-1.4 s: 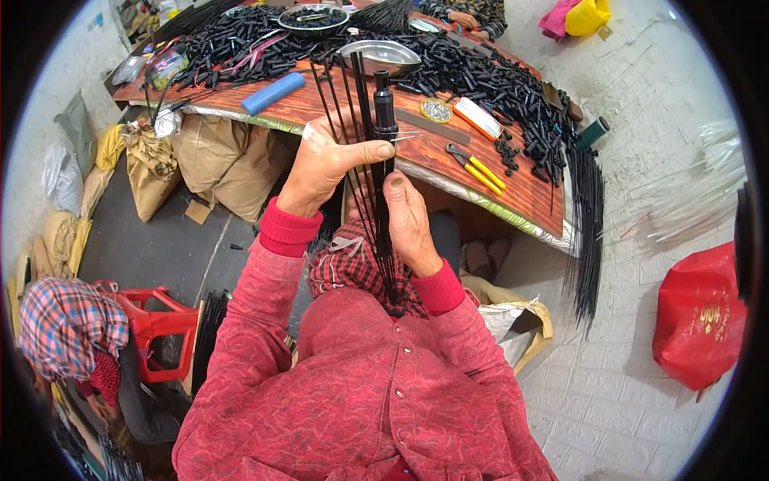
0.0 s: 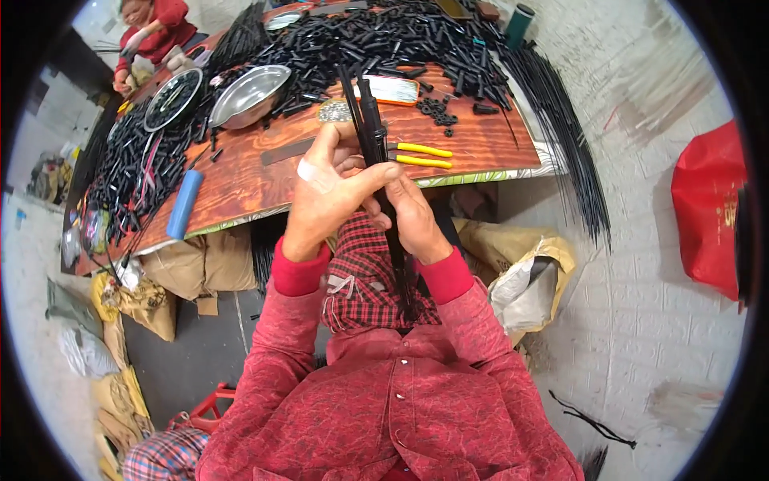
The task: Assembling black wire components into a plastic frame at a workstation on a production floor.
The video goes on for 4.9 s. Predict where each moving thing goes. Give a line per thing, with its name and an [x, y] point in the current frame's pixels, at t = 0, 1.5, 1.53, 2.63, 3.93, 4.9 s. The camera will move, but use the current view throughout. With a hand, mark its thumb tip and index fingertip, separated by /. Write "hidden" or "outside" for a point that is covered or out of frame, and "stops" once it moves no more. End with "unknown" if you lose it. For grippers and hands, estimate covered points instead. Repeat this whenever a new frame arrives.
black umbrella rib bundle with plastic hub: [383, 192] [427, 184] [431, 183] [435, 197] [441, 195] [452, 185]
left hand: [388, 162]/[368, 139] [409, 156]/[411, 124] [413, 155]/[414, 122] [403, 162]/[406, 128] [425, 176]/[416, 135] [431, 156]/[420, 131]
right hand: [392, 168]/[360, 175] [484, 141]/[430, 143] [498, 135]/[440, 133] [435, 175]/[435, 164] [445, 169]/[420, 145] [451, 122]/[443, 112]

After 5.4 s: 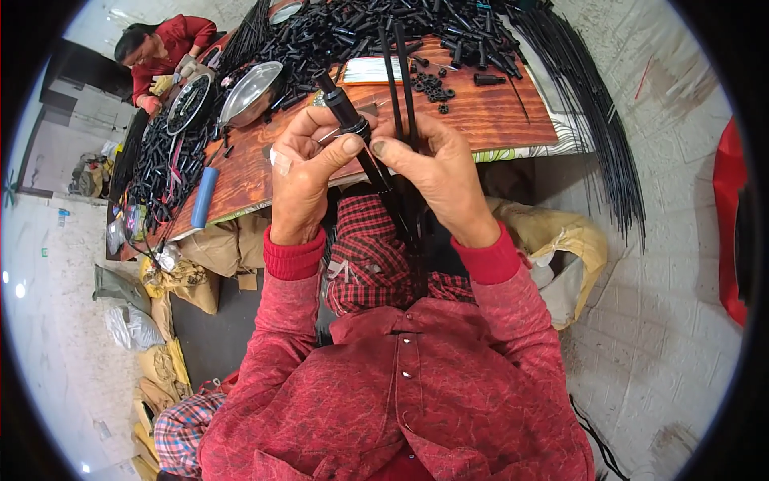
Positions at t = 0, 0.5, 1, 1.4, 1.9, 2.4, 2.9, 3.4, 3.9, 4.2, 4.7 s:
black umbrella rib bundle with plastic hub: [387, 178] [384, 182] [382, 180] [373, 176] [388, 169] [395, 160] [391, 157] [393, 153] [397, 154] [398, 152] [373, 145]
left hand: [359, 138]/[349, 116] [358, 140]/[351, 116] [358, 143]/[351, 120] [351, 138]/[341, 114] [373, 145]/[359, 117] [379, 139]/[375, 106] [379, 135]/[374, 109] [387, 126]/[372, 105] [389, 123]/[374, 102] [382, 134]/[365, 96] [334, 133]/[360, 77]
right hand: [380, 143]/[377, 136] [381, 152]/[380, 137] [376, 155]/[376, 136] [368, 148]/[369, 127] [385, 141]/[384, 125] [400, 135]/[402, 120] [398, 134]/[397, 116] [401, 115]/[396, 107] [401, 129]/[397, 104] [404, 129]/[395, 101] [389, 129]/[359, 104]

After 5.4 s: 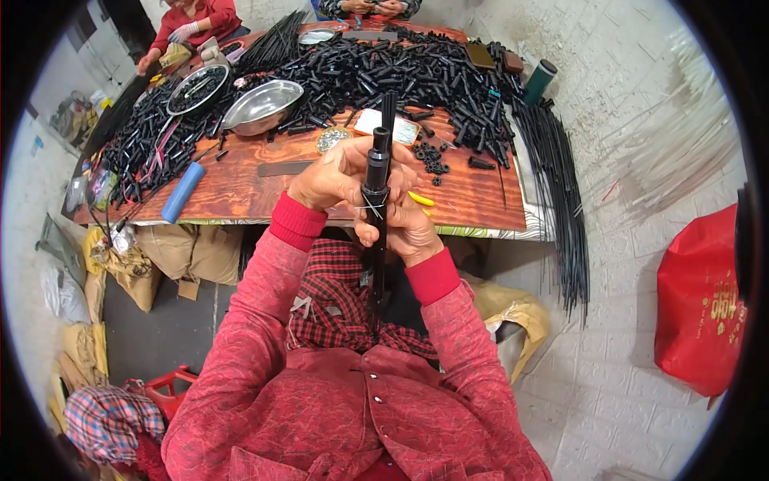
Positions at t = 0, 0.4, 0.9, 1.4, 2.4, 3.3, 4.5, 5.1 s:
black umbrella rib bundle with plastic hub: [376, 222] [372, 223] [365, 226] [360, 209] [293, 198] [282, 233] [324, 241] [328, 241]
left hand: [363, 201]/[410, 154] [352, 199]/[386, 156] [359, 184]/[365, 158] [359, 159]/[360, 124] [237, 107]/[251, 85] [256, 190]/[250, 169] [309, 222]/[315, 189] [318, 216]/[324, 189]
right hand: [395, 206]/[377, 189] [384, 210]/[384, 196] [382, 220]/[360, 202] [367, 244]/[334, 252] [375, 344]/[379, 323] [389, 349]/[386, 342] [352, 290]/[333, 303] [370, 235]/[369, 225]

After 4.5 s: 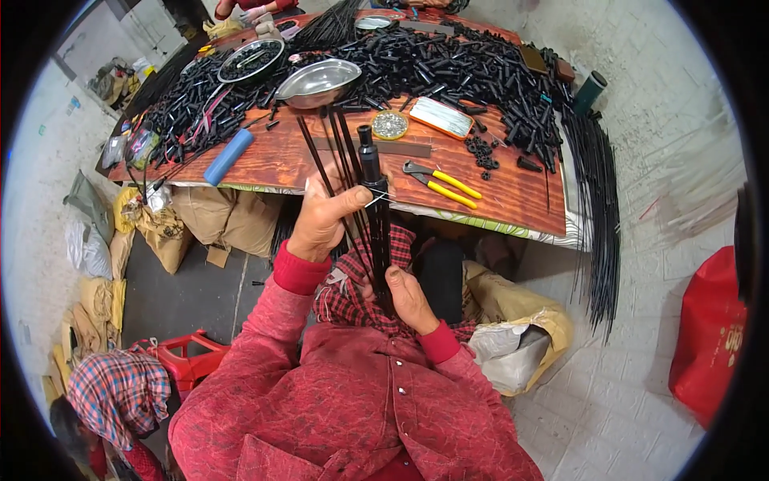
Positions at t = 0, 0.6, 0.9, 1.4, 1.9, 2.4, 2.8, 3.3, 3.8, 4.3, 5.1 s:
black umbrella rib bundle with plastic hub: [371, 216] [378, 214] [387, 207] [388, 207] [390, 209] [384, 208] [379, 203] [397, 200] [403, 211] [393, 204] [387, 208]
left hand: [363, 192]/[370, 163] [372, 188]/[379, 164] [384, 180]/[387, 158] [390, 173]/[388, 153] [395, 171]/[393, 153] [383, 169]/[386, 153] [379, 166]/[382, 150] [405, 170]/[401, 144] [411, 195]/[411, 157] [395, 189]/[399, 144] [393, 182]/[391, 150]
right hand: [392, 270]/[369, 282] [420, 214]/[420, 205] [419, 193]/[419, 176] [419, 190]/[421, 175] [399, 200]/[419, 184] [399, 195]/[410, 186] [394, 191]/[402, 186] [400, 194]/[415, 172] [415, 197]/[410, 195] [412, 188]/[397, 182] [395, 187]/[385, 191]

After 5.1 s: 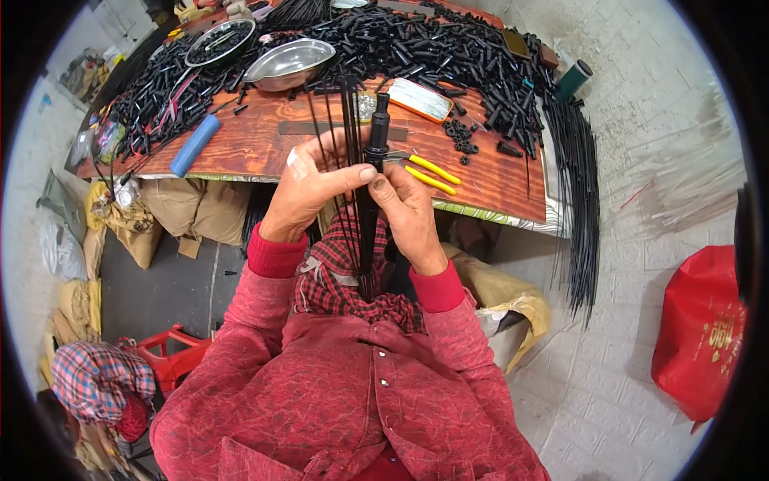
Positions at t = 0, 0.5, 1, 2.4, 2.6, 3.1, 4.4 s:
black umbrella rib bundle with plastic hub: [365, 198] [337, 199] [316, 201] [362, 201] [382, 196] [393, 192] [370, 200]
left hand: [372, 172]/[370, 136] [342, 162]/[342, 135] [319, 162]/[318, 136] [349, 185]/[361, 136] [335, 203]/[379, 131] [389, 150]/[402, 133] [371, 176]/[379, 148]
right hand: [374, 177]/[363, 180] [342, 178]/[345, 181] [323, 180]/[331, 186] [373, 177]/[365, 186] [404, 177]/[380, 169] [413, 179]/[383, 172] [386, 189]/[355, 186]

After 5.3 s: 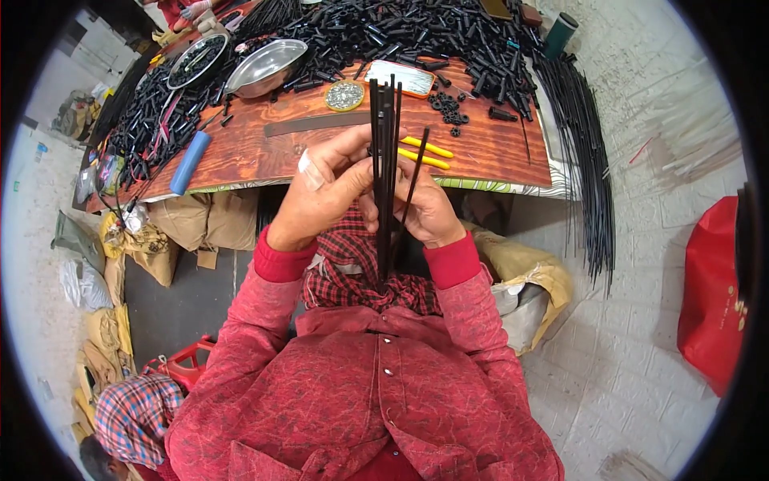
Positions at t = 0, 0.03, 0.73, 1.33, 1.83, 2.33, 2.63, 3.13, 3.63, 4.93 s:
black umbrella rib bundle with plastic hub: [386, 186] [388, 186] [402, 179] [416, 183] [413, 181] [403, 192] [374, 176] [384, 166] [343, 185] [408, 195]
left hand: [384, 162]/[396, 136] [386, 160]/[398, 135] [400, 144]/[410, 122] [407, 144]/[412, 121] [412, 135]/[423, 114] [402, 164]/[421, 140] [371, 141]/[385, 111] [382, 83]/[379, 59] [311, 121]/[320, 110] [405, 182]/[414, 153]
right hand: [396, 168]/[365, 157] [397, 168]/[365, 154] [423, 165]/[406, 150] [434, 111]/[445, 106] [451, 113]/[424, 107] [539, 162]/[481, 154] [459, 181]/[441, 152] [409, 168]/[405, 155] [388, 299]/[392, 294] [417, 179]/[421, 163]

